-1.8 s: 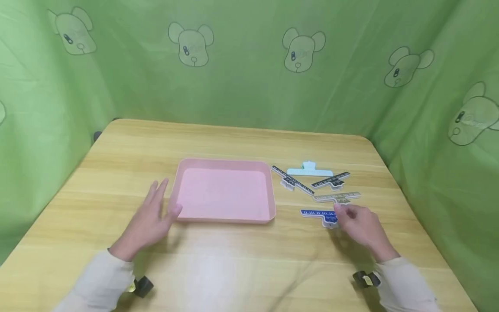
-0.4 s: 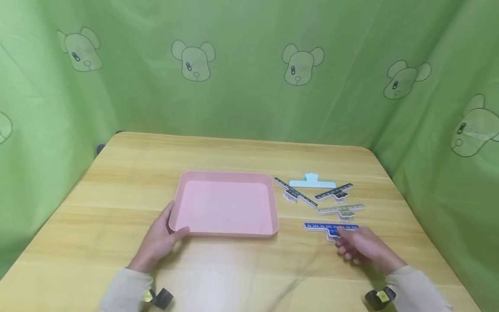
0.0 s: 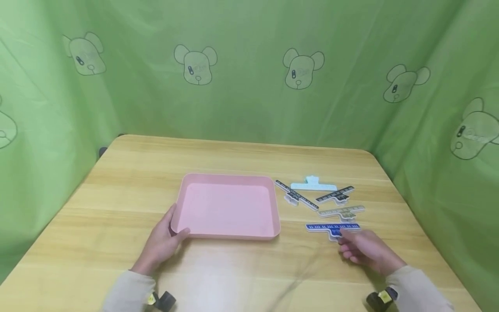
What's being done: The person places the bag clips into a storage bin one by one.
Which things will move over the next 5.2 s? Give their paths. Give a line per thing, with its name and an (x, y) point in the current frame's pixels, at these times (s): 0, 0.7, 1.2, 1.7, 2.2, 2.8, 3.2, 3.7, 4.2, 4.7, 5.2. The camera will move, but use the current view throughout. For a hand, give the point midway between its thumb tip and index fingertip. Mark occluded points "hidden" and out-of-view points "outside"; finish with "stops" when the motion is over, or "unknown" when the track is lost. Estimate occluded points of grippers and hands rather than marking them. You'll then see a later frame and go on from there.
blue bag clip: (333, 228) (333, 227) (334, 229) (335, 229) (335, 227) (338, 229) (340, 232) (331, 235) (326, 229) (322, 226) (322, 224)
right hand: (348, 237) (347, 233) (350, 231) (351, 229) (352, 229) (358, 230) (358, 233) (354, 239) (349, 233) (344, 229) (343, 227)

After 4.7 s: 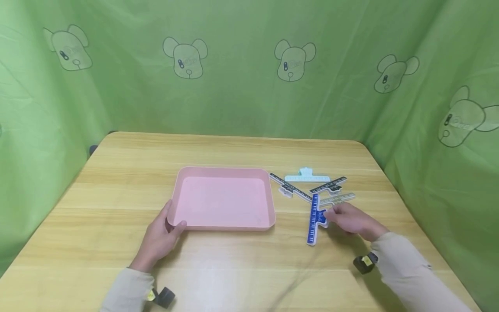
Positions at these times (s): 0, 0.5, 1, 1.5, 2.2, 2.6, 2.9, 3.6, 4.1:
blue bag clip: (316, 218) (316, 216) (316, 214) (316, 210) (314, 206) (312, 203) (311, 202) (307, 199) (304, 196)
right hand: (337, 219) (336, 217) (336, 216) (337, 212) (335, 208) (333, 205) (333, 204) (328, 200) (326, 198)

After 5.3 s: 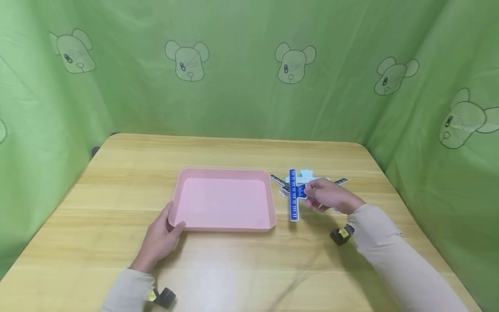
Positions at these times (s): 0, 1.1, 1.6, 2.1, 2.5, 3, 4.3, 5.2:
blue bag clip: (296, 193) (289, 192) (285, 191) (282, 192) (280, 191) (277, 191) (271, 192) (266, 193)
right hand: (317, 194) (310, 192) (306, 191) (304, 192) (302, 193) (299, 191) (292, 193) (287, 193)

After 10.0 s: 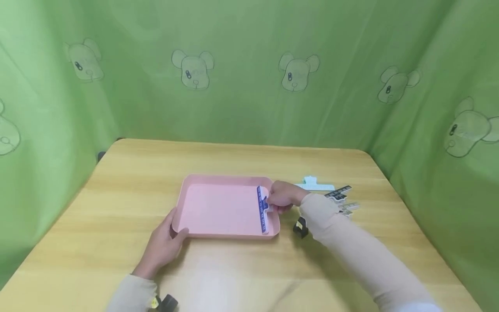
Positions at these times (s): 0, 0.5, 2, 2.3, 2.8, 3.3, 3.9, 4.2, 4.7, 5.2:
right hand: (281, 203) (282, 205) (285, 206) (282, 204) (283, 199) (290, 197) (303, 194) (309, 194) (322, 193) (335, 198)

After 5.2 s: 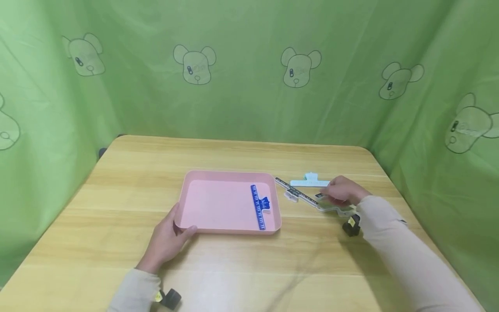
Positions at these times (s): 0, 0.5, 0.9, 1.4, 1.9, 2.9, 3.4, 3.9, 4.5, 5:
clear bag clip: (338, 207) (338, 207) (338, 207) (340, 205) (340, 206) (346, 211) stops
right hand: (336, 194) (350, 203) (359, 208) (357, 214) (355, 213) (362, 214) stops

